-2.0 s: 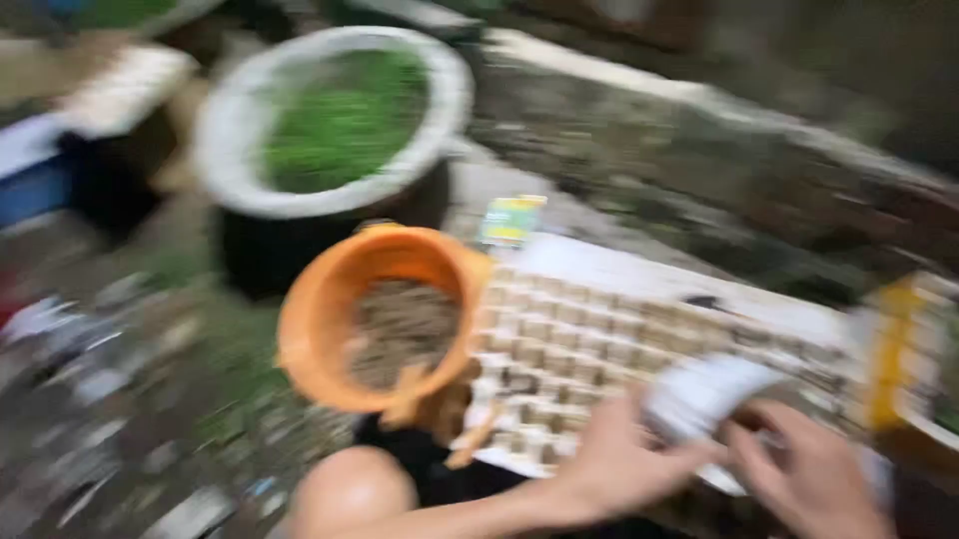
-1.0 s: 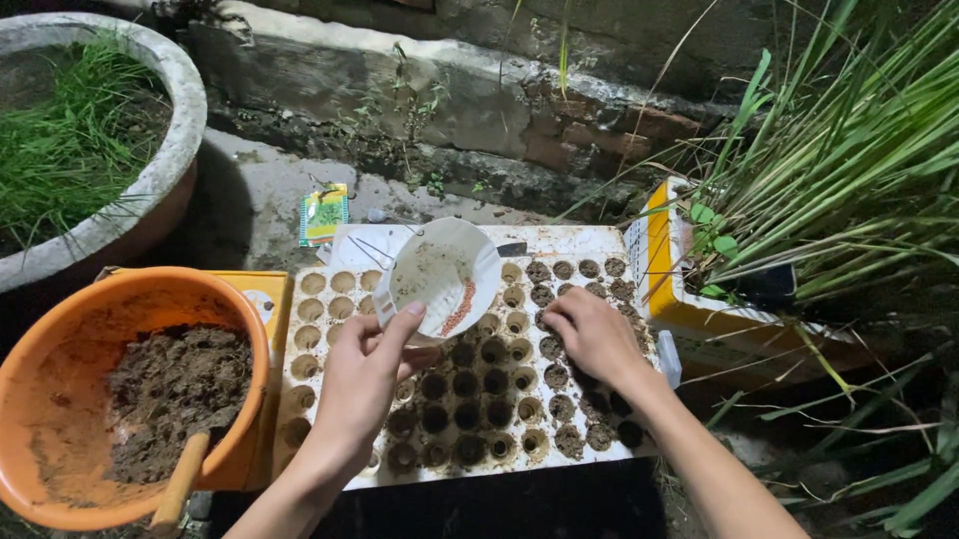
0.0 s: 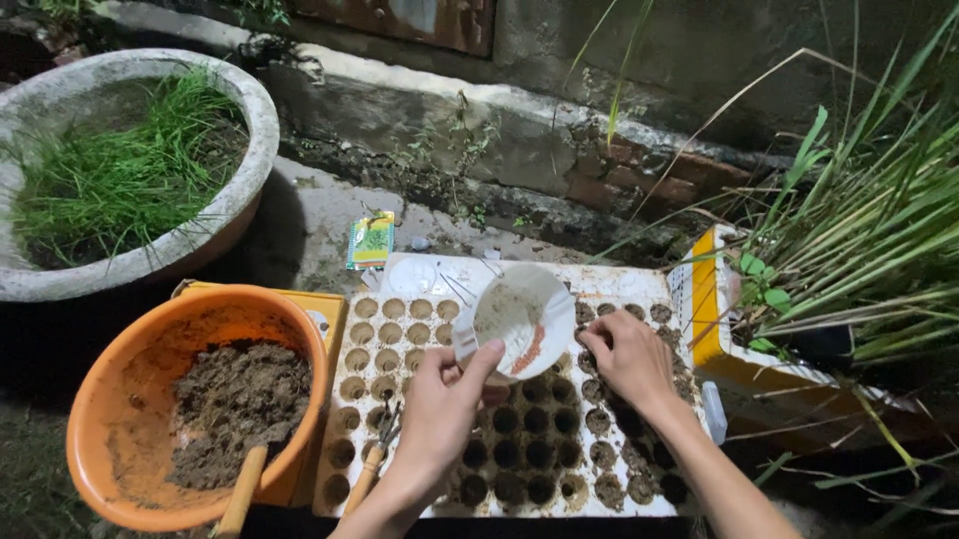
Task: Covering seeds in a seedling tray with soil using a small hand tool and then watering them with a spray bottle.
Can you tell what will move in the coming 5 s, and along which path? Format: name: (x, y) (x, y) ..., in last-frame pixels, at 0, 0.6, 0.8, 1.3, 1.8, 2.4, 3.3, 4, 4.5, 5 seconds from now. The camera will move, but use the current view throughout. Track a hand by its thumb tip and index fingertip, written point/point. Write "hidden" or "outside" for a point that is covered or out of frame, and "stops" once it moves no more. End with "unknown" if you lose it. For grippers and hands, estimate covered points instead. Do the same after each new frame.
translucent plastic seed cup: (517, 322) (545, 354) (542, 350) (512, 322) (525, 316) (542, 338) (422, 260) stops
mini rake with wooden handle: (376, 455) (376, 455) (376, 455) (376, 455) (376, 455) (376, 455) (376, 455) (376, 455) (392, 451) (436, 399)
mini trowel with wooden handle: (249, 476) (249, 476) (249, 476) (249, 476) (249, 476) (249, 476) (249, 476) (249, 476) (249, 476) (300, 397)
left hand: (492, 349)/(481, 362) (555, 406)/(503, 382) (554, 398)/(505, 378) (502, 352)/(508, 374) (513, 346)/(511, 367) (548, 382)/(499, 368) (368, 254)/(354, 258) (388, 429)/(371, 428) (384, 477)/(378, 459) outside/(436, 528)
right hand: (587, 333)/(596, 338) (575, 371)/(581, 371) (581, 346)/(589, 347) (602, 303)/(602, 308) (593, 303)/(594, 303) (623, 313)/(630, 337) (727, 349)/(717, 335) (718, 362)/(712, 345) (536, 453)/(519, 425) (240, 420)/(243, 426)

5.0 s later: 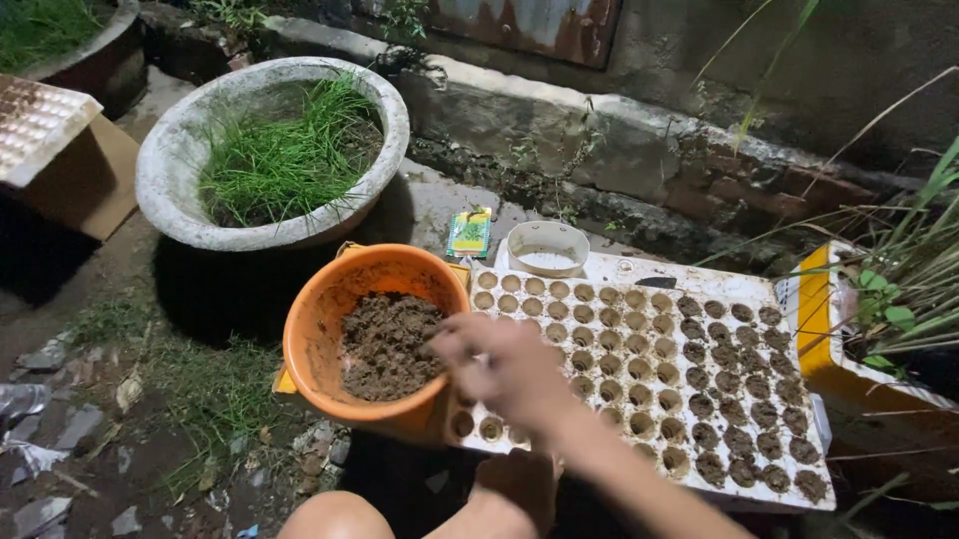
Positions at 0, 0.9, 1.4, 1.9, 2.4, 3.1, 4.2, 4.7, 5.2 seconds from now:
mini rake with wooden handle: (612, 379) (702, 309) (707, 294) (714, 291) (710, 291) (703, 291) (703, 310) (713, 294) (707, 303)
mini trowel with wooden handle: (457, 353) (774, 342) (780, 326) (767, 323) (774, 331) (760, 330) (787, 353) (780, 351) (796, 345)
left hand: (585, 525)/(564, 491) (636, 328)/(645, 323) (641, 318)/(647, 321) (646, 311)/(660, 320) (650, 309)/(662, 318) (649, 319)/(657, 316) (642, 331)/(658, 323) (644, 322)/(667, 311) (636, 329)/(660, 320)
right hand: (454, 350)/(454, 356) (792, 345)/(781, 342) (786, 322)/(773, 328) (780, 321)/(770, 321) (800, 331)/(791, 327) (786, 334)/(777, 336) (822, 347)/(812, 360) (812, 345)/(797, 362) (832, 342)/(811, 358)

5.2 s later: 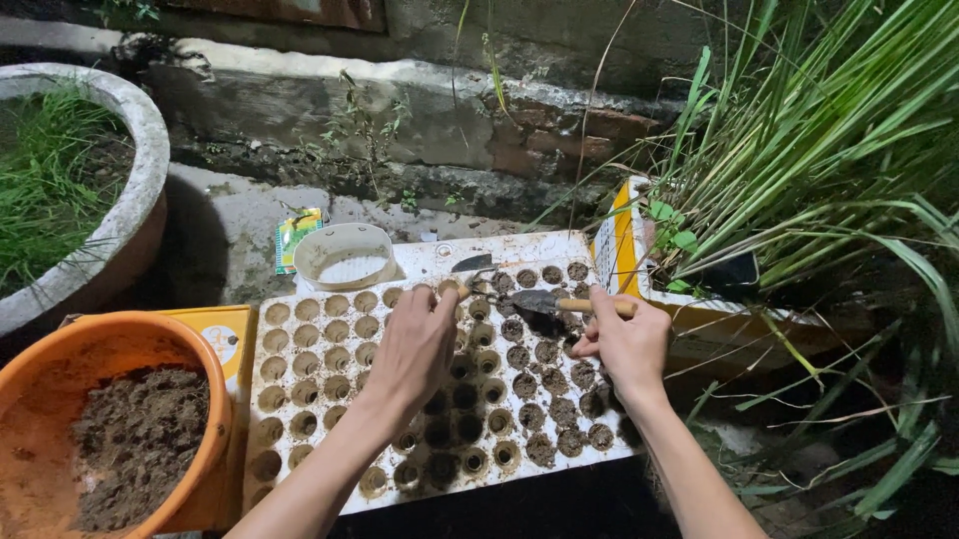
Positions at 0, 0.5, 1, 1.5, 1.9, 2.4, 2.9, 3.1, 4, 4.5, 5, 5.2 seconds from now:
mini rake with wooden handle: (458, 293) (481, 303) (460, 292) (456, 319) (458, 324) (458, 323) (450, 316) (450, 319) (478, 331) (465, 324) (465, 347) (478, 345)
mini trowel with wooden handle: (566, 304) (563, 310) (568, 307) (568, 327) (570, 329) (567, 317) (572, 324) (577, 317) (564, 336) (572, 325) (590, 352) (588, 346)
left hand: (433, 324)/(450, 309) (455, 326)/(469, 304) (441, 324)/(449, 310) (437, 352)/(439, 337) (439, 356)/(442, 343) (456, 338)/(456, 328) (445, 333)/(447, 321) (448, 334)/(451, 324) (469, 354)/(478, 344) (457, 345)/(460, 340) (447, 375)/(456, 345) (465, 367)/(468, 350)
right hand: (594, 293)/(583, 312) (582, 308)/(578, 316) (596, 297)/(590, 304) (593, 313)/(591, 335) (592, 313)/(588, 338) (574, 305)/(570, 317) (582, 315)/(578, 318) (582, 323)/(577, 311) (573, 346)/(566, 329) (588, 324)/(585, 316) (604, 349)/(593, 349) (607, 343)/(596, 340)

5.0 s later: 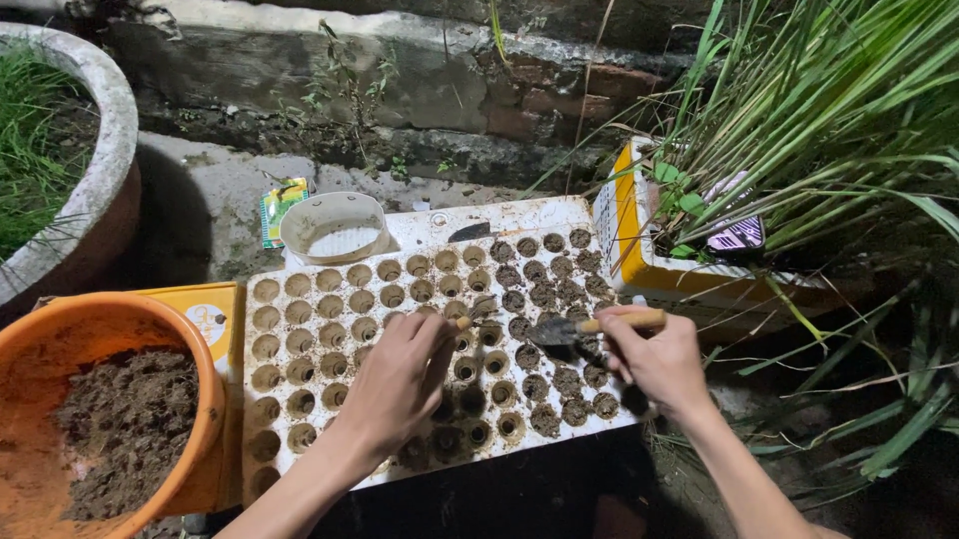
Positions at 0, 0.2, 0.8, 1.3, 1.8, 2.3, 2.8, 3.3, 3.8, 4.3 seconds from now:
mini rake with wooden handle: (460, 322) (473, 320) (473, 324) (495, 320) (477, 321) (471, 339) (478, 338) (476, 336) (472, 336) (470, 363)
mini trowel with wooden handle: (589, 325) (588, 318) (593, 318) (582, 314) (597, 319) (586, 344) (576, 358) (572, 349) (581, 339) (603, 363)
left hand: (442, 351)/(450, 320) (460, 342)/(463, 325) (454, 352)/(461, 325) (478, 343)/(494, 327) (456, 354)/(466, 331) (463, 357)/(458, 347) (466, 360)/(465, 356) (466, 355)/(466, 351) (459, 358)/(458, 352) (464, 372)/(457, 366)
right hand: (604, 321)/(592, 321) (607, 315)/(595, 312) (609, 303)/(598, 313) (595, 301)/(593, 313) (608, 307)/(600, 319) (593, 365)/(586, 340) (585, 370)/(577, 353) (579, 357)/(573, 344) (596, 335)/(590, 329) (618, 358)/(605, 356)

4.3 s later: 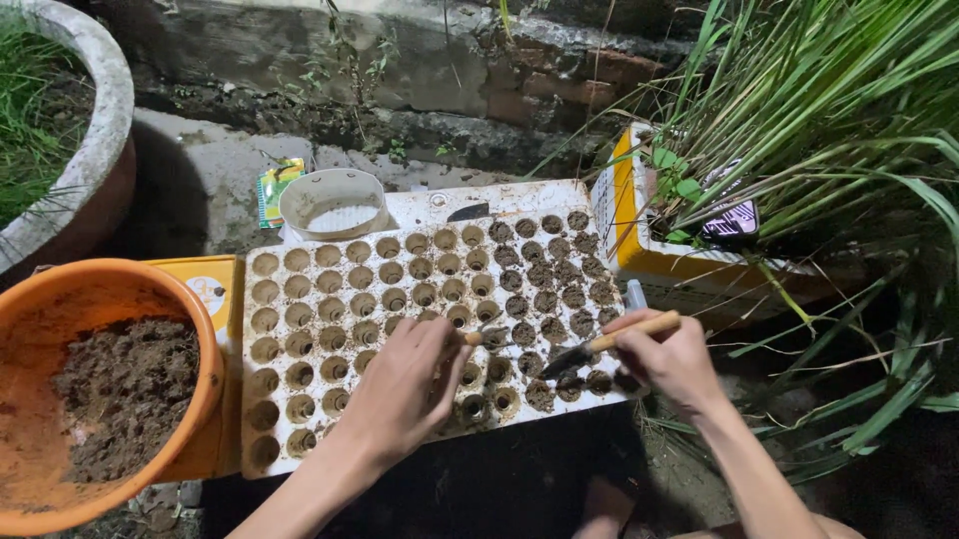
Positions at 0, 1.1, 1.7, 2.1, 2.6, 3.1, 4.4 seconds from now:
mini rake with wooden handle: (470, 338) (478, 340) (492, 357) (488, 354) (485, 355) (479, 349) outside
mini trowel with wooden handle: (601, 343) (597, 336) (606, 339) (610, 349) (589, 347) (598, 352) (61, 428)
left hand: (464, 347)/(457, 342) (472, 354)/(463, 347) (485, 369)/(473, 366) (482, 367)/(470, 365) (474, 370)/(469, 358) (464, 367)/(461, 362) outside
right hand: (616, 338)/(603, 337) (608, 329)/(601, 335) (622, 336)/(612, 336) (628, 341)/(617, 342) (604, 335)/(594, 338) (610, 338)/(602, 339) (43, 439)/(61, 430)

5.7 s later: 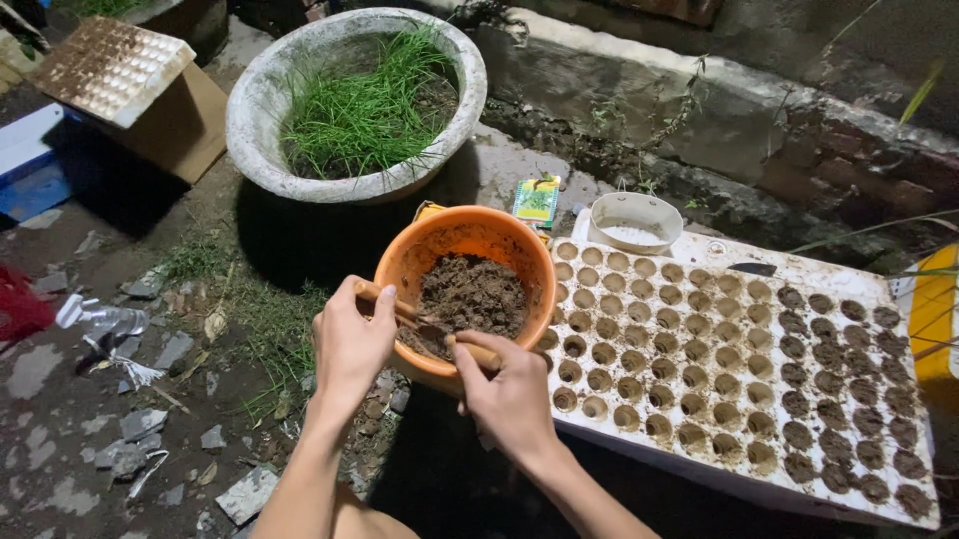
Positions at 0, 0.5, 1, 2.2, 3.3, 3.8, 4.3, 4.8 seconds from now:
mini rake with wooden handle: (393, 305) (357, 314) (386, 321) (639, 268) (820, 307) (827, 303) (815, 302) (795, 290)
mini trowel with wooden handle: (456, 343) (474, 349) (461, 360) (910, 359) (903, 351) (901, 354) (887, 360) (892, 344)
left hand: (386, 294)/(382, 298) (365, 314)/(362, 312) (391, 321)/(387, 318) (638, 275)/(630, 260) (839, 312)/(829, 307) (835, 310)/(832, 305) (822, 311)/(816, 303) (804, 295)/(800, 287)
right hand: (458, 355)/(457, 342) (471, 340)/(462, 355) (457, 354)/(452, 364) outside/(931, 361) (941, 343)/(915, 352) (934, 347)/(911, 357) (919, 355)/(899, 367) (929, 338)/(902, 349)

